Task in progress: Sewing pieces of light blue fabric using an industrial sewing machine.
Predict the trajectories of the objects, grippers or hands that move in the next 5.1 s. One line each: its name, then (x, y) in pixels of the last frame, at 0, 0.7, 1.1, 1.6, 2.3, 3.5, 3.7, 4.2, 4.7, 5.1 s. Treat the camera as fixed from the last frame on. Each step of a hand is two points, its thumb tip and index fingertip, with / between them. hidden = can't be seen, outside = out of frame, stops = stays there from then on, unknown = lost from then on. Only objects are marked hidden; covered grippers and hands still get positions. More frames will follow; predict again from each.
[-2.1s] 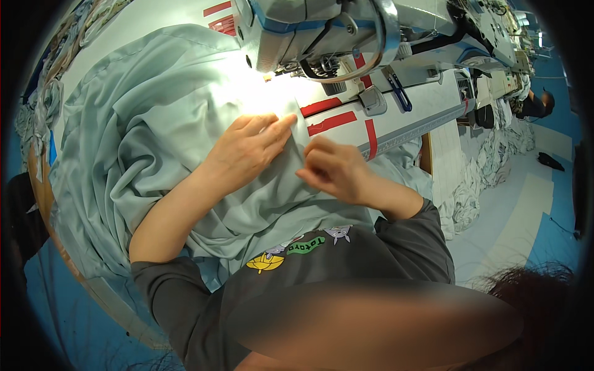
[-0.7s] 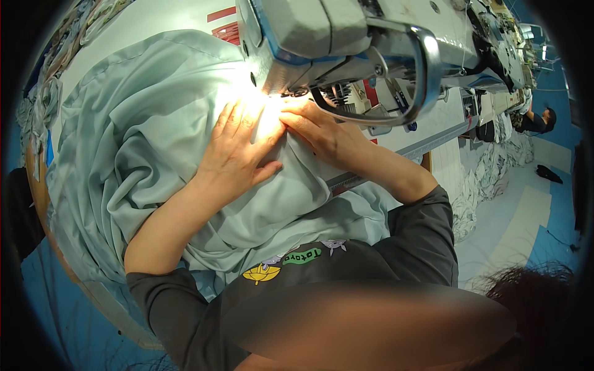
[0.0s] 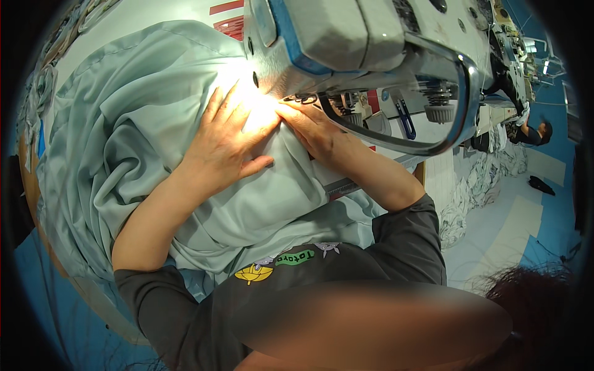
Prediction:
light blue fabric: (172, 144) (168, 173) (168, 172) (169, 180) (173, 174) (168, 153) (168, 147) (180, 156) (178, 153) (181, 149)
metal swing-arm hem guide: (378, 125) (378, 125) (378, 125) (378, 125) (378, 125) (378, 125) (378, 125) (376, 111) (374, 98) (328, 125)
left hand: (261, 160)/(274, 120) (243, 157)/(265, 128) (304, 228)/(291, 225) (307, 237)/(299, 234) (313, 224)/(297, 227) (268, 138)/(276, 98) (265, 130)/(274, 91) (270, 135)/(277, 101) (262, 134)/(281, 121) (255, 129)/(279, 113)
right hand: (293, 128)/(286, 114) (299, 227)/(298, 212) (298, 252)/(301, 244) (302, 205)/(314, 203) (321, 184)/(305, 175) (306, 209)/(298, 206) (303, 202)/(297, 200) (360, 130)/(351, 112) (381, 108)/(381, 89) (346, 125)/(338, 109)

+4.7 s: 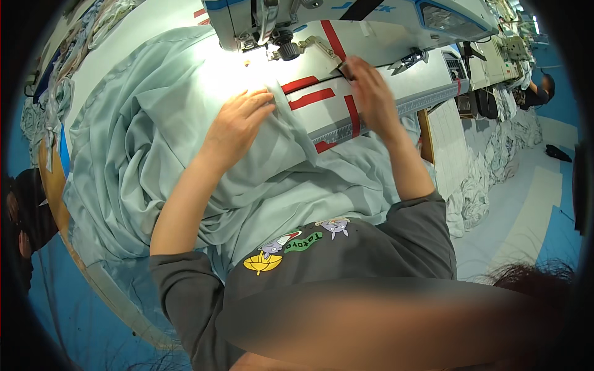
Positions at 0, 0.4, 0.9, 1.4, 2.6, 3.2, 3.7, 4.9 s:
light blue fabric: (186, 144) (188, 138) (191, 133) (187, 136) (191, 133) (178, 136) (174, 146) (186, 119)
metal swing-arm hem guide: (347, 70) (306, 98) (303, 96) (303, 96) (286, 81) (253, 61) stops
left hand: (255, 119)/(269, 105) (248, 115)/(265, 97) (243, 115)/(260, 101) (248, 115)/(269, 99) (280, 101)/(284, 69) (244, 139)/(236, 104) (306, 181)/(299, 179) (157, 74)/(124, 60)
right hand: (361, 79)/(355, 61) (327, 98)/(314, 84) (415, 67)/(411, 55) (365, 88)/(354, 72) (325, 102)/(314, 92) (290, 140)/(297, 123) (305, 203)/(306, 192) (283, 146)/(280, 146)

